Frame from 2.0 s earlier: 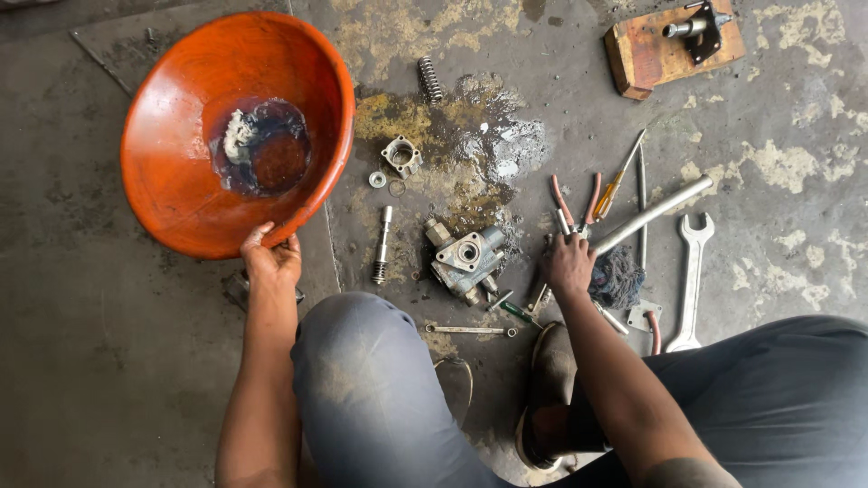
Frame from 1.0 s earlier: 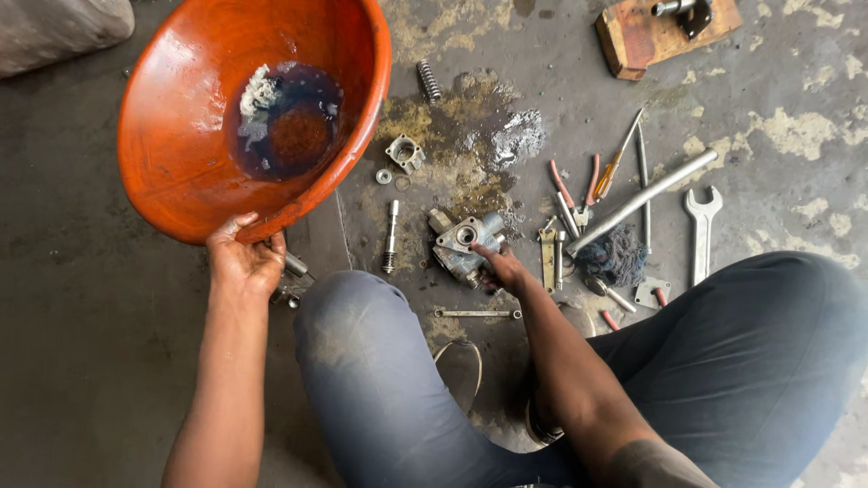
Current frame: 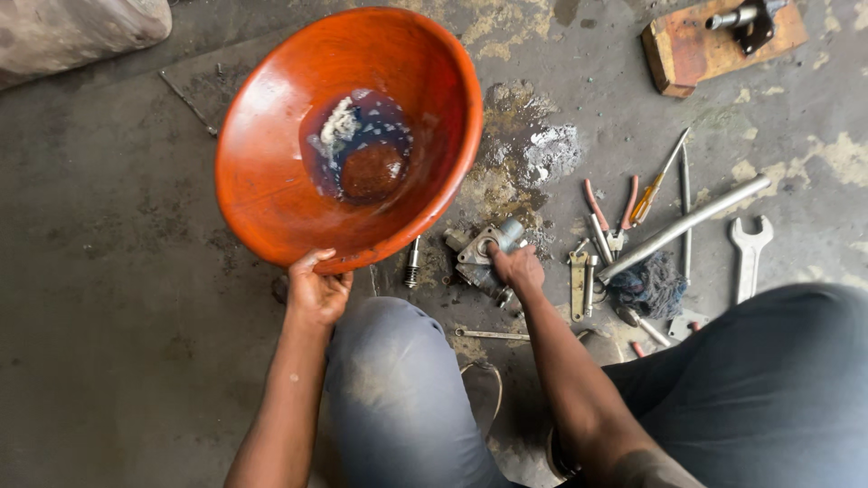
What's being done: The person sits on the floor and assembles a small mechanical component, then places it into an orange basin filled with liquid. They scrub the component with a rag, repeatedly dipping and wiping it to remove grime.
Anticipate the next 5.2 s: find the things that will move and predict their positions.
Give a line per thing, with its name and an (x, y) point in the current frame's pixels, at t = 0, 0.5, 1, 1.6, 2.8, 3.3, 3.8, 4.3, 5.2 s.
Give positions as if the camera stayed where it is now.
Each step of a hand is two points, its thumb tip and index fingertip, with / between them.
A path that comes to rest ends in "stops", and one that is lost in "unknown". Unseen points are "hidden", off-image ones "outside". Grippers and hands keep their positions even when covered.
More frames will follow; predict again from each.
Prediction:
orange plastic basin: (349, 140) (439, 136) (516, 214) (531, 251) (519, 233) stops
grey metal valve body: (486, 258) (608, 262) (647, 229) (515, 256) (507, 260) (509, 260) (513, 264) (517, 255) (534, 259)
small whitish rag: (338, 123) (338, 123) (338, 123) (338, 123) (583, 232) (438, 214) (328, 272) (373, 252) (413, 201)
left hand: (327, 250)/(328, 240) (405, 242)/(413, 237) (411, 308)/(413, 300) (396, 308)/(398, 303) (491, 198)/(477, 195) (463, 240)/(472, 252) (495, 235)/(493, 244) (494, 232)/(494, 240) (484, 232)/(497, 232)
right hand: (491, 246)/(535, 251) (630, 259)/(606, 270) (691, 227)/(634, 218) (528, 252)/(564, 266) (503, 218)/(509, 200) (520, 210)/(529, 204) (513, 240)/(508, 236) (526, 238)/(526, 233) (524, 215)/(525, 213)

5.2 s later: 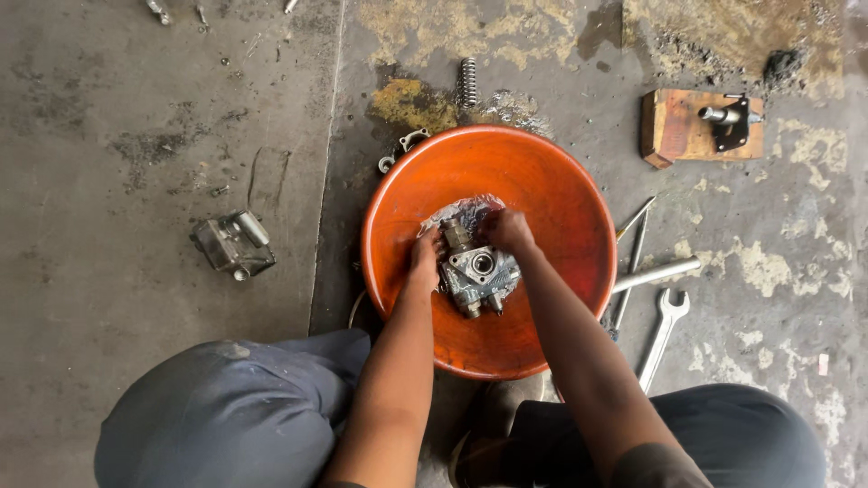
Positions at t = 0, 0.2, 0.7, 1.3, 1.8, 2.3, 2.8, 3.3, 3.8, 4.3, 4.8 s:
grey metal valve body: (477, 268) (476, 269) (482, 267) (478, 262) (474, 263) (478, 261) (478, 265) (468, 235) (461, 232) (465, 240) (459, 242)
small whitish rag: (488, 221) (455, 224) (460, 230) (508, 220) (503, 245) (497, 283) (516, 268) (487, 265) (460, 250) (459, 265) (471, 277)
left hand: (435, 227)/(447, 230) (431, 227)/(445, 228) (440, 234)/(447, 231) (458, 219)/(443, 223) (468, 226)/(439, 222) (468, 227)/(446, 227) (463, 226)/(456, 223) (468, 203)/(451, 201) (465, 198)/(453, 199) stops
right hand: (485, 224)/(485, 222) (461, 227)/(469, 211) (470, 240)/(455, 217) (506, 217)/(507, 212) (495, 246)/(497, 238) (494, 294)/(491, 273) (518, 275)/(519, 263) (485, 280)/(489, 279) (461, 265)/(465, 270) (468, 276)/(474, 259) (466, 283)/(472, 283)

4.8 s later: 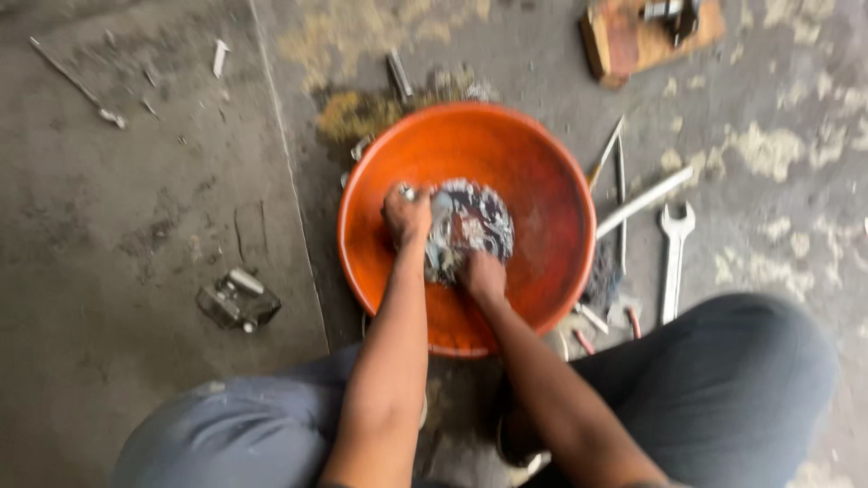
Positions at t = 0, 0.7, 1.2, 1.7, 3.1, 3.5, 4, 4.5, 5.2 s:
small whitish rag: (467, 258) (485, 247) (442, 236) (464, 256) (467, 272) (458, 236) (505, 236) (480, 239) (440, 266)
left hand: (427, 185)/(413, 189) (413, 190)/(389, 190) (441, 189)/(419, 192) (443, 194)/(432, 196) (428, 197)/(415, 198) (424, 195)/(412, 197) (417, 196)/(411, 196) (415, 193)/(408, 193) (415, 189)/(406, 191)
right hand: (461, 265)/(468, 264) (489, 263)/(492, 252) (442, 243)/(447, 238) (460, 259)/(464, 259) (462, 266)/(465, 268) (462, 245)/(465, 237) (495, 252)/(515, 231) (477, 244)/(480, 242) (433, 273)/(443, 263)

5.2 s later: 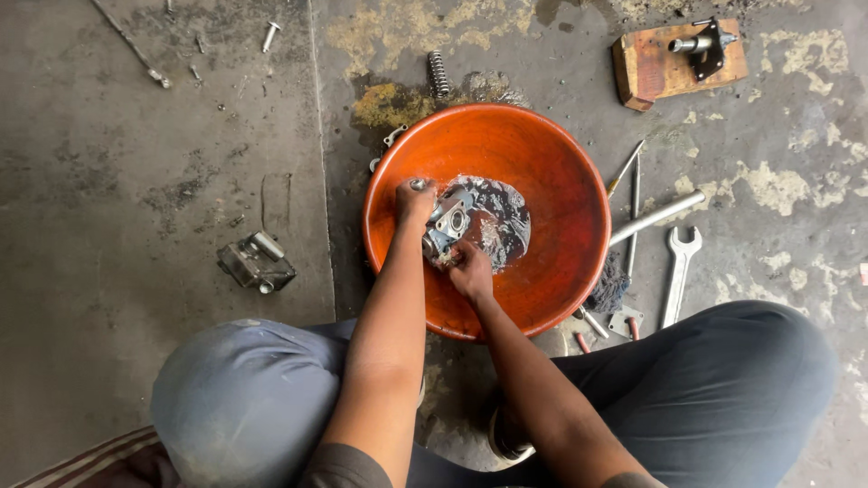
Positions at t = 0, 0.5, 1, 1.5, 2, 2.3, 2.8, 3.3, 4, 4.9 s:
grey metal valve body: (446, 226) (448, 228) (451, 234) (447, 227) (447, 225) (446, 223) (441, 225) (443, 225) (451, 227) (500, 234)
small whitish rag: (452, 258) (441, 270) (501, 258) (450, 251) (475, 256) (486, 252) (462, 203) (467, 243) (485, 262) (511, 239)
left hand: (434, 184)/(425, 185) (439, 182)/(428, 185) (443, 186)/(432, 190) (437, 184)/(429, 188) (439, 180)/(426, 182) (436, 179)/(426, 181) (437, 182)/(424, 184) (433, 183)/(428, 184) (443, 182)/(433, 184) (520, 222)/(518, 220)
right hand: (445, 263)/(454, 255) (440, 276)/(442, 275) (498, 260)/(507, 243) (450, 247)/(450, 246) (477, 257)/(472, 251) (485, 249)/(486, 246) (468, 214)/(465, 207) (465, 222)/(460, 247) (487, 256)/(487, 256) (512, 246)/(511, 235)

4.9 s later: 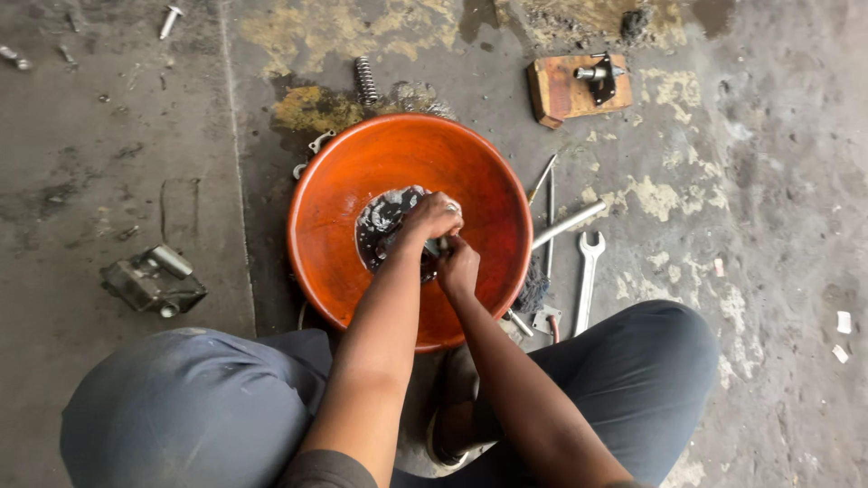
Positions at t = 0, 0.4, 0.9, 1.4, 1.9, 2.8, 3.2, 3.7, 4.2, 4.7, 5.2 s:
grey metal valve body: (434, 241) (410, 240) (418, 239) (413, 224) (406, 224) (383, 217) (394, 208) (395, 210) (403, 214) (393, 225) (390, 230)
small whitish rag: (445, 247) (460, 249) (434, 285) (448, 237) (430, 261) (421, 273) (415, 224) (414, 243) (432, 241) (429, 264) (416, 251)
left hand: (454, 230)/(452, 228) (417, 186)/(417, 205) (419, 192)/(417, 207) (384, 176)/(385, 187) (366, 172)/(373, 191) (370, 176)/(345, 176) (390, 173)/(375, 162) (398, 178)/(383, 168) (407, 181)/(394, 171) (411, 212)/(408, 192) (420, 203)/(397, 172)
right hand: (446, 253)/(445, 242) (466, 247)/(465, 237) (441, 275)/(442, 275) (450, 233)/(446, 219) (441, 234)/(440, 241) (422, 270)/(420, 266) (420, 237)/(421, 229) (405, 263)/(403, 250) (427, 246)/(430, 258) (418, 273)/(426, 255) (424, 245)/(413, 241)

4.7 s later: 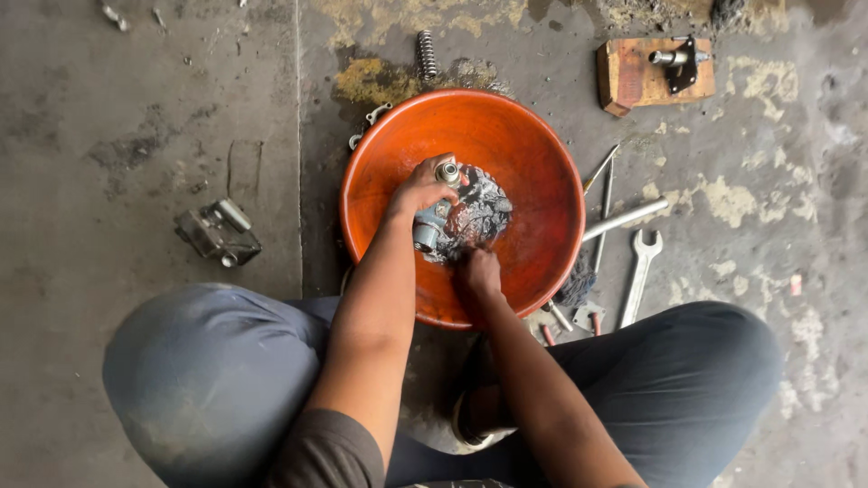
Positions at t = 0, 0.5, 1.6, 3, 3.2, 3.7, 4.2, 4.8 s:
small whitish rag: (468, 255) (455, 240) (456, 217) (457, 219) (449, 216) (447, 213) (452, 256) (455, 239)
left hand: (453, 200)/(452, 180) (463, 192)/(442, 160) (465, 194)/(447, 167) (463, 194)/(451, 186) (459, 192)/(451, 185) (453, 192)/(446, 186) (448, 195)/(444, 192) (440, 185)/(418, 171)
right hand: (456, 263)/(466, 245) (464, 235)/(454, 230) (449, 217)/(451, 218) (451, 219)/(455, 214) (439, 225)/(436, 216) (443, 239)/(431, 231) (454, 257)/(477, 245) (451, 265)/(451, 260)

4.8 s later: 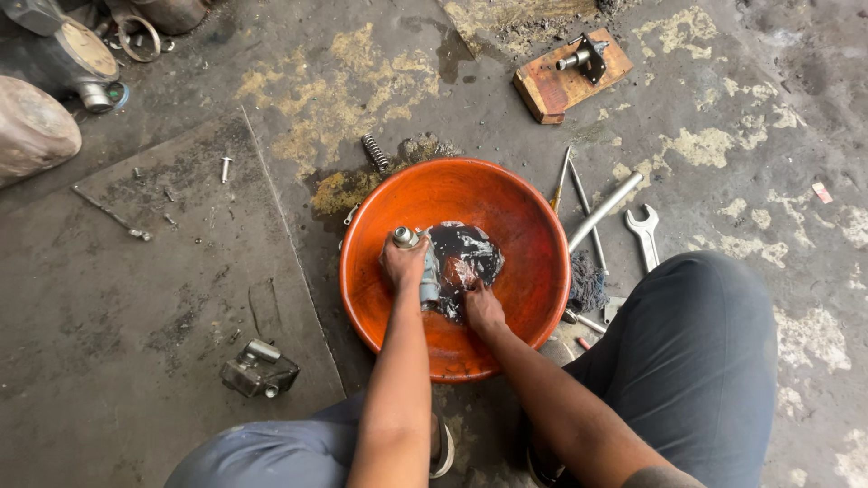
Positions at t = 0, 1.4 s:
grey metal valve body: (423, 271) (433, 291)
left hand: (425, 239)/(402, 235) (414, 275)/(411, 263)
right hand: (473, 302)/(473, 297) (460, 273)/(460, 255)

